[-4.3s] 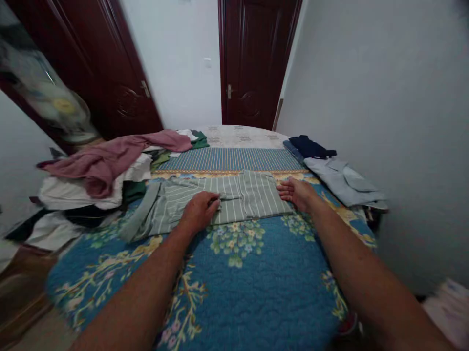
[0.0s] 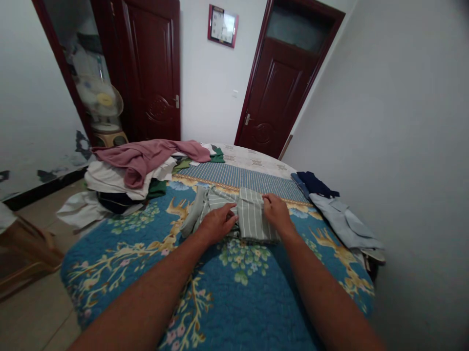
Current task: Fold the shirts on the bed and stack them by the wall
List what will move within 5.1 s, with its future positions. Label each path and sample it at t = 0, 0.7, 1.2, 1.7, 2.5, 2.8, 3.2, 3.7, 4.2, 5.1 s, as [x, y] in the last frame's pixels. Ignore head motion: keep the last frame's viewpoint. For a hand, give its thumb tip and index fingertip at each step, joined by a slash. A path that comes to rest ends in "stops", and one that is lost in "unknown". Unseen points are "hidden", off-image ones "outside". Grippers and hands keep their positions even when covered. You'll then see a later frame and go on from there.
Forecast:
green striped shirt: [234, 213] [234, 211] [230, 210] [224, 212] [229, 211] [230, 212] [226, 213] [230, 212] [234, 212] [227, 213]
left hand: [236, 218]/[238, 207] [249, 227]/[239, 210] [250, 227]/[239, 210] [251, 228]/[240, 211] [259, 209]/[260, 196] [252, 203]/[248, 198] [256, 205]/[250, 197] [244, 236]/[240, 217] [242, 214]/[235, 202] [249, 221]/[250, 210]
right hand: [265, 200]/[260, 198] [259, 205]/[260, 200] [242, 189]/[245, 190] [243, 189]/[243, 192] [258, 211]/[261, 202] [257, 213]/[262, 202] [253, 230]/[257, 212] [252, 234]/[257, 215] [258, 233]/[258, 218] [262, 227]/[262, 211]

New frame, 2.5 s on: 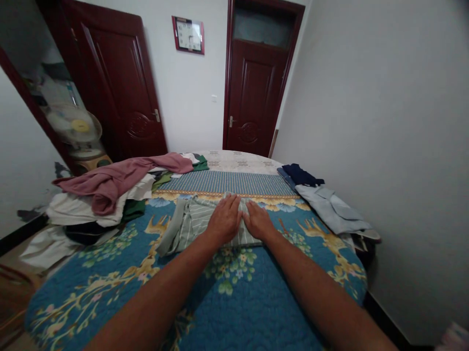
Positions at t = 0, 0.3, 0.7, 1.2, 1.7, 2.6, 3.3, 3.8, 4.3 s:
left hand: [240, 213]/[241, 199] [237, 207]/[233, 203] [240, 209]/[235, 202] [230, 244]/[225, 224] [226, 220]/[218, 210] [232, 228]/[233, 215] [238, 238]/[229, 218] [238, 240]/[226, 219] [164, 211]/[167, 217]
right hand: [244, 214]/[246, 204] [242, 217]/[247, 204] [239, 235]/[242, 216] [238, 240]/[243, 219] [243, 237]/[244, 222] [247, 231]/[246, 214] [242, 214]/[243, 206] [247, 213]/[253, 203] [250, 218]/[249, 219]

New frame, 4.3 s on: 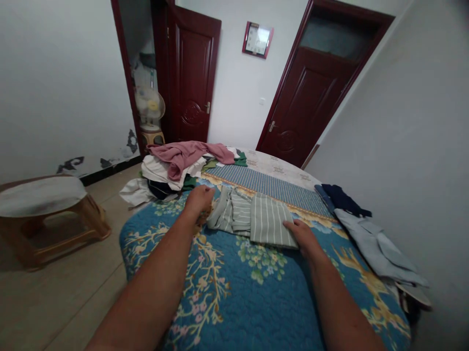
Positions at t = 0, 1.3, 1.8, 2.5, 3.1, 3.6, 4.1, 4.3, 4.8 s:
green striped shirt: [252, 215] [229, 203] [231, 207] stops
left hand: [215, 190]/[215, 195] [216, 194]/[218, 185] [227, 215]/[227, 200] [226, 220]/[224, 201] [223, 215]/[221, 200] [227, 216]/[232, 204] [226, 216]/[232, 207] [224, 214]/[230, 206] [221, 211]/[223, 201]
right hand: [285, 221]/[282, 222] [218, 235]/[223, 214] [241, 218]/[235, 213] [234, 191]/[237, 192] [238, 216]/[247, 203] [246, 234]/[245, 231] [241, 236]/[241, 233] [240, 237]/[238, 235] [258, 219]/[255, 213]

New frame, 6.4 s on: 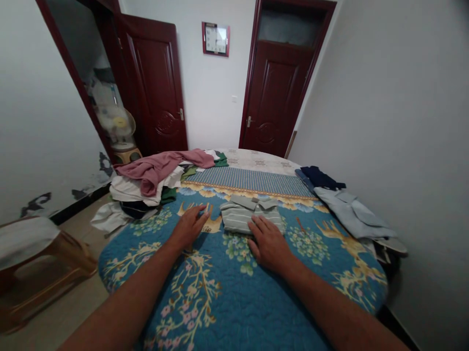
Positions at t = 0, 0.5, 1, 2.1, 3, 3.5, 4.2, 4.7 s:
left hand: [209, 214]/[209, 208] [230, 207]/[230, 205] [241, 196]/[237, 202] [240, 196]/[236, 201] [238, 202]/[231, 194] [234, 196]/[237, 187] [224, 197]/[224, 191] [228, 197]/[227, 197]
right hand: [251, 241]/[248, 225] [274, 210]/[267, 197] [273, 207]/[277, 197] [275, 203]/[273, 196] [274, 204]/[275, 195] [274, 203]/[276, 195] [280, 203]/[280, 198] [277, 207]/[276, 213]

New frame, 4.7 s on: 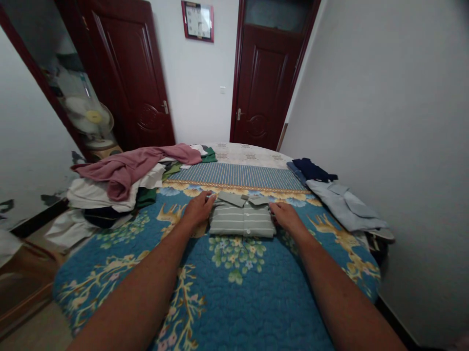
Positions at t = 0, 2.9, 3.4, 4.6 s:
green striped shirt: [242, 215] [353, 196] [353, 192] [343, 201]
left hand: [215, 196]/[214, 196] [212, 198]/[212, 196] [213, 198]/[212, 197] [184, 189]/[175, 180]
right hand: [268, 205]/[268, 211] [372, 208]/[385, 207] [337, 181]/[342, 174] [261, 200]/[262, 197]

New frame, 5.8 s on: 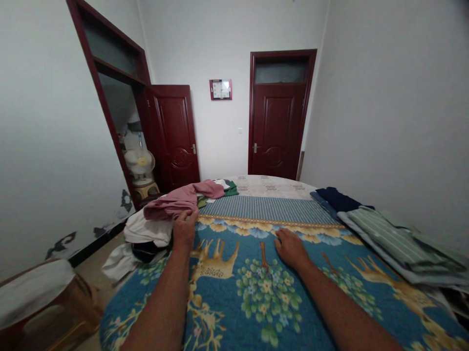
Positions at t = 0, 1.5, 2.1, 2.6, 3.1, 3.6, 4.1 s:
pink shirt: [181, 200] [235, 221] [244, 227] [239, 223] [247, 228] [240, 229] [245, 231]
left hand: [198, 210]/[197, 214] [247, 254]/[243, 255] [241, 242]/[238, 246] [256, 250]/[258, 238] [239, 240]/[245, 235] [263, 256]/[266, 256] [237, 244]/[230, 238]
right hand: [277, 240]/[275, 234] [257, 250]/[253, 247] [283, 231]/[283, 231] [264, 237]/[259, 228] [282, 231]/[280, 229] [265, 240]/[262, 235] unknown

